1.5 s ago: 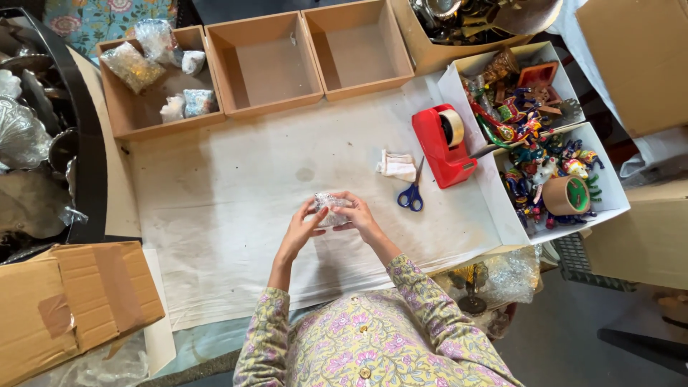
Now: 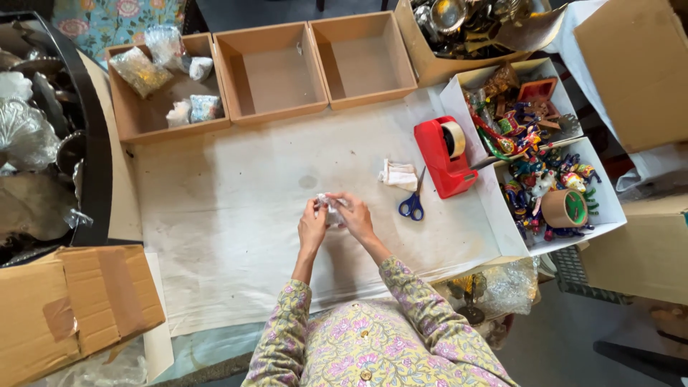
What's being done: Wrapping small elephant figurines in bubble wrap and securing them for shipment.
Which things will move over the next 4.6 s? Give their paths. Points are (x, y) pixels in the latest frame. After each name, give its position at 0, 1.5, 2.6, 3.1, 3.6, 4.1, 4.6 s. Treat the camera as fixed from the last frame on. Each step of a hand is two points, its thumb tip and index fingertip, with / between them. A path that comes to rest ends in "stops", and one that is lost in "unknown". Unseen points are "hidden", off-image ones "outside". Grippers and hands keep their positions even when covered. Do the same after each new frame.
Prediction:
right hand: (333, 201)/(328, 197) (327, 212)/(334, 188) (466, 167)/(472, 168) (464, 168)/(470, 167) (471, 166)/(474, 167) (472, 171)/(474, 164) (471, 182)/(484, 179)

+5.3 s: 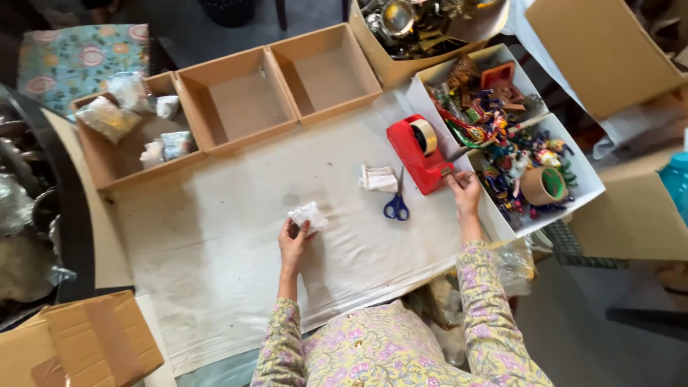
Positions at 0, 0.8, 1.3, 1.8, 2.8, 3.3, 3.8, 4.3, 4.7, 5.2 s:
left hand: (306, 221)/(303, 212) (304, 218)/(299, 209) (304, 219)/(298, 210) (305, 222)/(299, 210) (301, 221)/(297, 210) (301, 220)/(298, 210) (303, 221)/(298, 209) (308, 227)/(287, 211) (310, 227)/(310, 216) (311, 230)/(313, 220)
right hand: (448, 175)/(458, 174) (352, 215)/(360, 212) (310, 217)/(319, 214) (312, 214)/(322, 213) (308, 235)/(303, 219) (314, 242)/(310, 217) (316, 234)/(312, 215) (326, 208)/(319, 205) (328, 212)/(323, 209) (332, 212)/(323, 208)

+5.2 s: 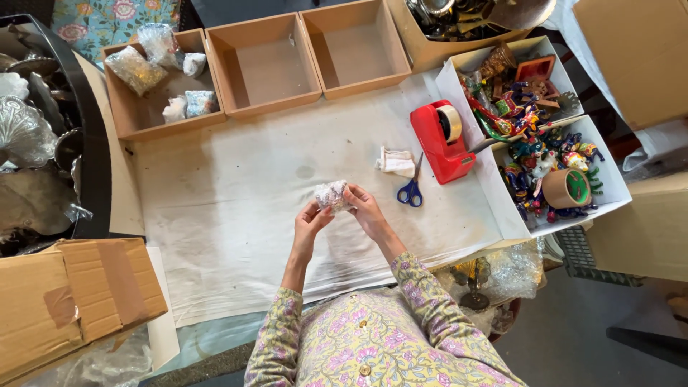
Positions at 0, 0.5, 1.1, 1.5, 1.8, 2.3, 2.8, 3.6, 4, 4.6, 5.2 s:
bubble-wrapped figurine: (332, 196) (317, 205) (122, 97) (124, 89) (144, 92) stops
teal painted elephant figurine: hidden hidden hidden hidden hidden hidden hidden hidden (533, 130) (511, 137) (323, 179)
left hand: (326, 207)/(328, 198) (311, 216)/(306, 204) (137, 107)/(120, 114) (143, 108)/(121, 115) (138, 109)/(119, 108) (247, 150)/(222, 131) (364, 248)/(368, 245) (379, 205)/(377, 184) (377, 205)/(376, 185) (378, 205)/(376, 186) (318, 197)/(301, 179)
right hand: (348, 191)/(339, 186) (349, 192)/(341, 193) (346, 195)/(339, 194) (344, 193)/(337, 192) (343, 195)/(336, 193) (341, 194)/(335, 192) (351, 186)/(344, 185) (554, 157)/(554, 155) (535, 130)/(543, 130) (530, 149)/(534, 142) (341, 171)/(340, 163)

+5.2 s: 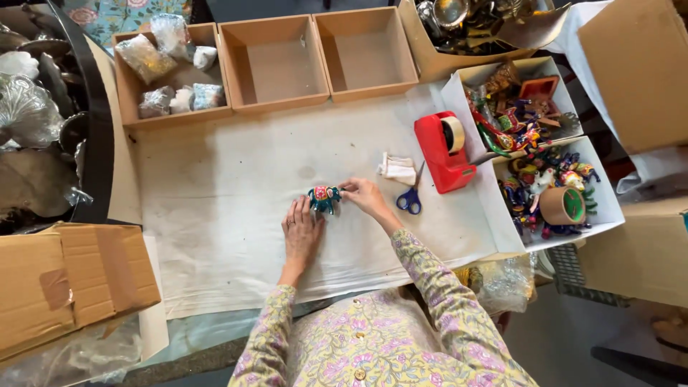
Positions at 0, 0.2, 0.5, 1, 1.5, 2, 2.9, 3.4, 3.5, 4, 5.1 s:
small white cloth: (397, 168) (397, 168) (388, 168) (339, 200) (344, 207) (345, 206) (347, 205) (347, 208) (347, 205) (345, 207) (334, 197)
left hand: (318, 217)/(303, 198) (321, 221)/(306, 200) (320, 218)/(307, 200) (319, 218)/(313, 199) (316, 217)/(313, 198) (318, 217)/(314, 197) (318, 218)/(315, 199) (319, 218)/(315, 198) (320, 218)/(315, 198) (320, 220)/(314, 201) (316, 221)/(314, 208)
right hand: (342, 192)/(342, 184) (370, 177)/(374, 158) (388, 179)/(383, 164) (345, 216)/(329, 198) (349, 219)/(335, 204) (348, 216)/(336, 202) (350, 218)/(337, 203) (350, 218)/(337, 203) (349, 218)/(337, 204) (347, 219)/(336, 205) (338, 213)/(323, 196)

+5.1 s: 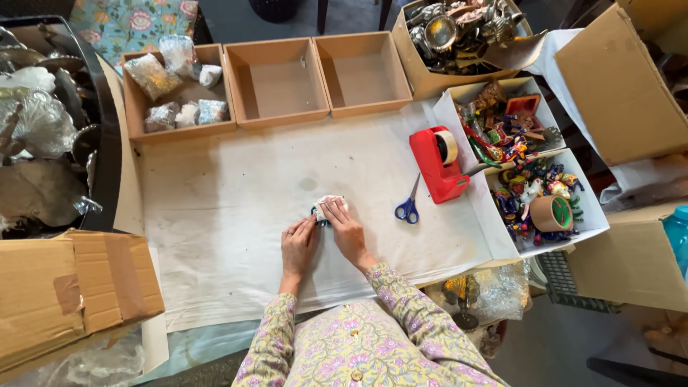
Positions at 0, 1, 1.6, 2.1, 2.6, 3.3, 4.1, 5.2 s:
small white cloth: (332, 205) (341, 206) (347, 223) (332, 209) (338, 208) (337, 210) (338, 206) (345, 201)
right hand: (337, 220)/(323, 203) (353, 210)/(342, 198) (354, 235)/(337, 220) (342, 220)/(327, 204) (349, 206)/(342, 204) (343, 222)/(330, 209) (347, 216)/(337, 201) (351, 210)/(346, 200)

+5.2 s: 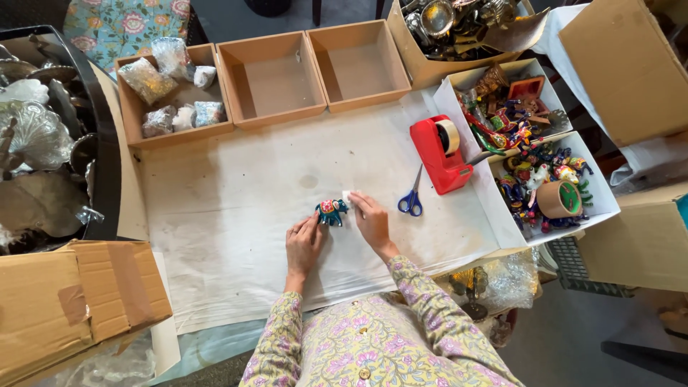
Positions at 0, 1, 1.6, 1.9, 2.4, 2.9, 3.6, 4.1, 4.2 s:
small white cloth: (348, 198) (354, 211) (334, 208) (333, 205) (332, 211) (356, 200) (342, 201) (359, 215) (354, 202)
left hand: (319, 228)/(317, 213) (318, 229)/(318, 213) (317, 228)/(315, 212) (319, 229)/(315, 211) (318, 229)/(315, 211) (325, 230)/(315, 209) (336, 226)/(325, 203) stops
right hand: (355, 206)/(349, 196) (358, 223)/(347, 212) (330, 222)/(326, 207) (324, 222)/(322, 207) (331, 226)/(323, 213) (342, 202)/(347, 196) (342, 216)/(330, 198) (363, 222)/(357, 214) (360, 213)/(355, 203)

